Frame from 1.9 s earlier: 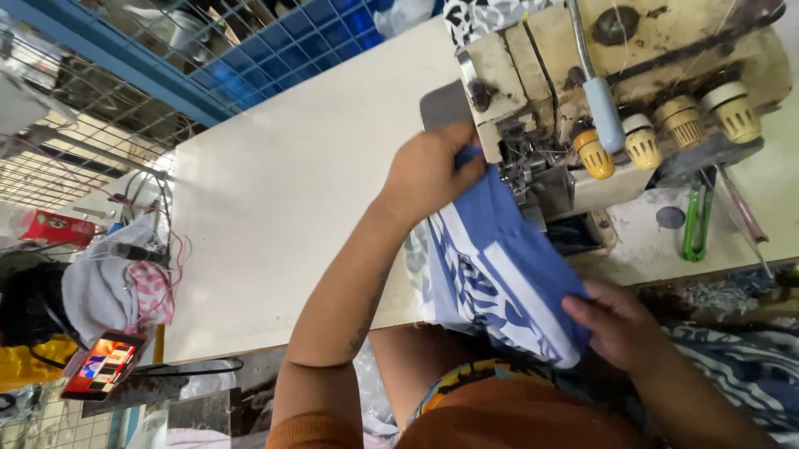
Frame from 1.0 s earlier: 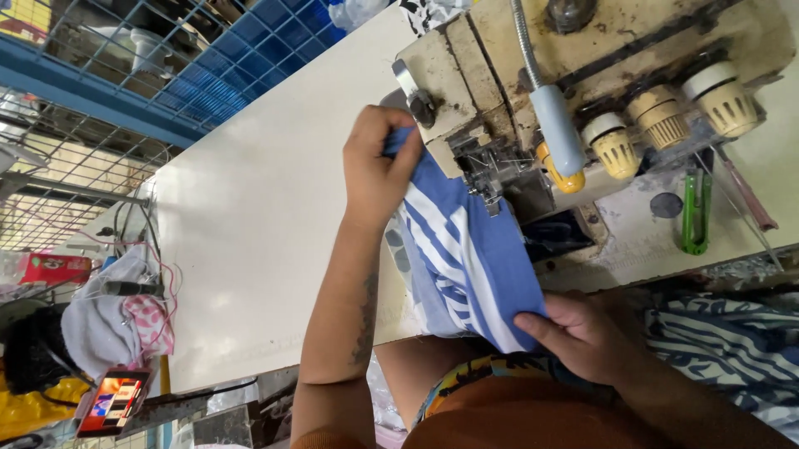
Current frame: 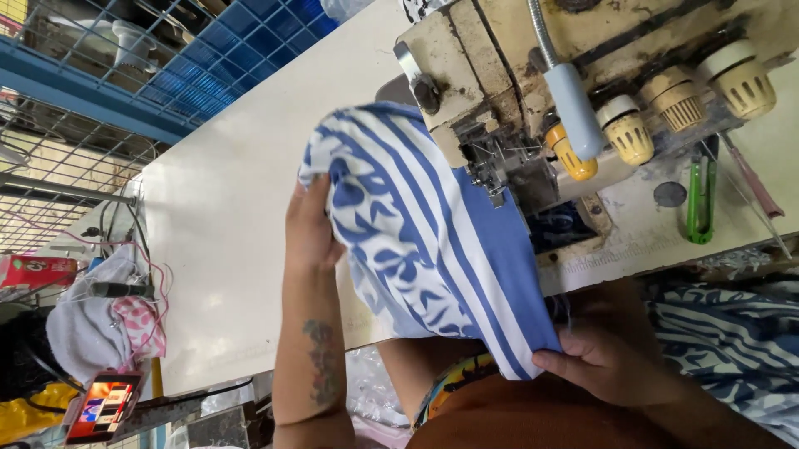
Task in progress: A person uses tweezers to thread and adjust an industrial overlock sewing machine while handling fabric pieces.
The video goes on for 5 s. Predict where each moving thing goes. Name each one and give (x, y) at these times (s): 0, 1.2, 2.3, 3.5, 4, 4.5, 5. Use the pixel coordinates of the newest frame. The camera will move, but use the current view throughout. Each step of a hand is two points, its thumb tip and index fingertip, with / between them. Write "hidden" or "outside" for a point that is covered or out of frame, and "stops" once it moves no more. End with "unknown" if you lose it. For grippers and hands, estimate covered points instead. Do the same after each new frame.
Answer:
blue and white patterned garment: (431, 237) (473, 269) (474, 275) (486, 312) (493, 301) (484, 322) (487, 320)
left hand: (329, 169)/(342, 148) (461, 298)/(441, 280) (377, 259)/(372, 265) (442, 294)/(429, 284) (489, 326)/(463, 319) (429, 307)/(404, 300) (394, 295)/(379, 283)
right hand: (537, 360)/(521, 359) (547, 363)/(568, 383) (578, 380)/(554, 365) (562, 426)/(551, 442) (582, 415)/(558, 417) (582, 430)/(551, 416) (579, 418)/(553, 416)

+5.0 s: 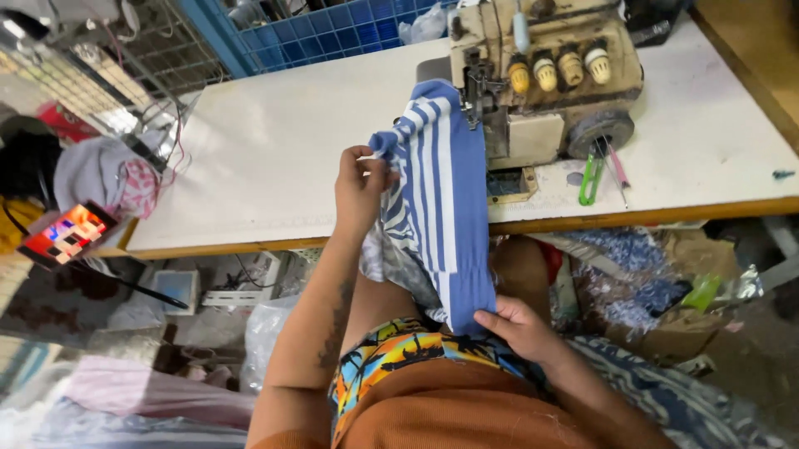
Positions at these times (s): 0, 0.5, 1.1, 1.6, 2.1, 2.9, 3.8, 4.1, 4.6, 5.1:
left hand: (378, 166)/(371, 154) (366, 168)/(363, 165) (368, 170)/(360, 167) (372, 191)/(361, 201) (404, 203)/(393, 198) (375, 163)/(370, 160) (416, 214)/(409, 215) (376, 169)/(368, 163) (372, 155)/(373, 161) (406, 192)/(398, 189)
right hand: (476, 310)/(458, 308) (476, 308)/(461, 318) (469, 316)/(452, 324) (468, 325)/(452, 319) (483, 315)/(469, 306) (505, 315)/(490, 298) (501, 316)/(486, 298) (491, 317)/(476, 294) (501, 312)/(484, 301) (484, 311)/(472, 318)

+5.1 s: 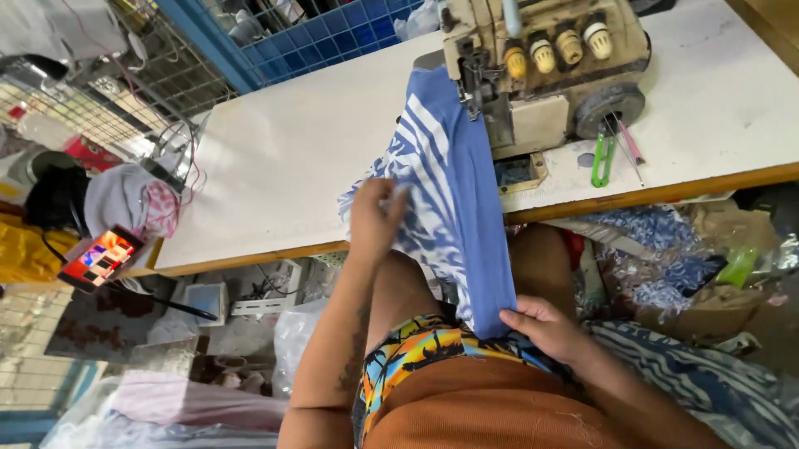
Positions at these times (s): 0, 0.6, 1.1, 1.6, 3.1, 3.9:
blue and white patterned garment: (439, 200) (436, 203) (443, 196) (431, 192) (424, 210) (524, 268)
left hand: (406, 192)/(399, 190) (356, 203)/(354, 194) (411, 225)/(407, 213) (426, 233)/(416, 221) (432, 146)/(410, 122) (524, 173)/(566, 174)
right hand: (497, 309)/(485, 316) (496, 321)/(476, 317) (494, 310)/(481, 314) (492, 303)/(478, 304) (459, 231)/(465, 183) (543, 209)/(499, 206)

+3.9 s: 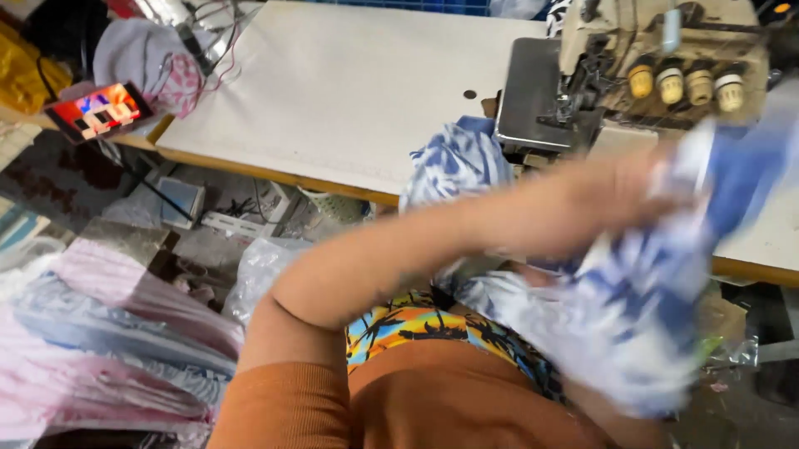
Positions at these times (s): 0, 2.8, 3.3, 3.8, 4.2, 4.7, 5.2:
blue and white patterned garment: (131, 343) (86, 335) (325, 269) (280, 297) (279, 262) (526, 145) (558, 89)
left hand: (687, 195)/(709, 211) (262, 241)/(276, 233) (283, 251)/(292, 251) (268, 249)/(276, 243) (400, 262)/(398, 260) (399, 133)/(403, 127) (552, 64)/(553, 58)
right hand: (617, 237)/(560, 218) (441, 288)/(422, 221) unknown

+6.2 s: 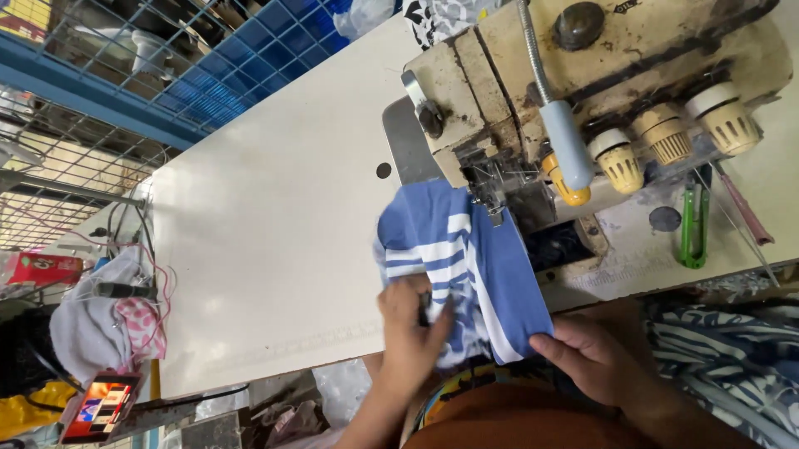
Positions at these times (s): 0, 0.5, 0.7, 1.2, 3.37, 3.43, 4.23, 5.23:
blue and white patterned garment: (459, 272) (451, 264) (467, 275) (472, 259) (415, 388) stops
left hand: (445, 311)/(427, 288) (406, 291)/(358, 256) (435, 299)/(429, 295) (432, 289)/(426, 282) unknown
right hand: (536, 341)/(544, 358) (529, 354)/(523, 366) (532, 358)/(538, 374) (516, 356)/(530, 376) outside outside outside/(760, 2) (575, 188)/(601, 184)

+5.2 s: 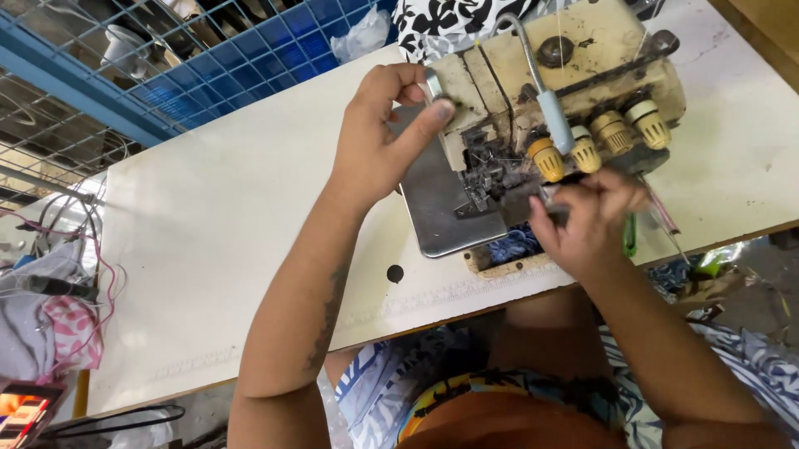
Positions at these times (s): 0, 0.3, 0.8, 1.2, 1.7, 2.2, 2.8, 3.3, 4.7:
metal tweezers: (668, 231) (668, 231) (668, 231) (668, 231) (668, 231) (660, 222) (513, 348) (723, 197) (473, 233)
cream hinged sewing machine front cover: (558, 200) (563, 244) (568, 237) (568, 237) (568, 237) (568, 237) (568, 237) (568, 237) hidden
metal presser foot arm: (477, 191) (477, 191) (477, 191) (409, 130) (392, 176) stops
left hand: (440, 107)/(429, 85) (461, 106)/(455, 87) (462, 91)/(446, 89) (439, 172)/(426, 171) (431, 200)/(426, 196) (419, 259)/(426, 219) (494, 304)/(488, 317) (446, 284)/(449, 263) (439, 274)/(454, 268)
right hand: (539, 196)/(560, 192) (556, 305)/(575, 253) (490, 306)/(485, 270) (644, 227)/(665, 198) (738, 410)/(737, 435) (682, 249)/(700, 247) (558, 367)/(551, 337) (766, 205)/(758, 184) (504, 236)/(504, 211)

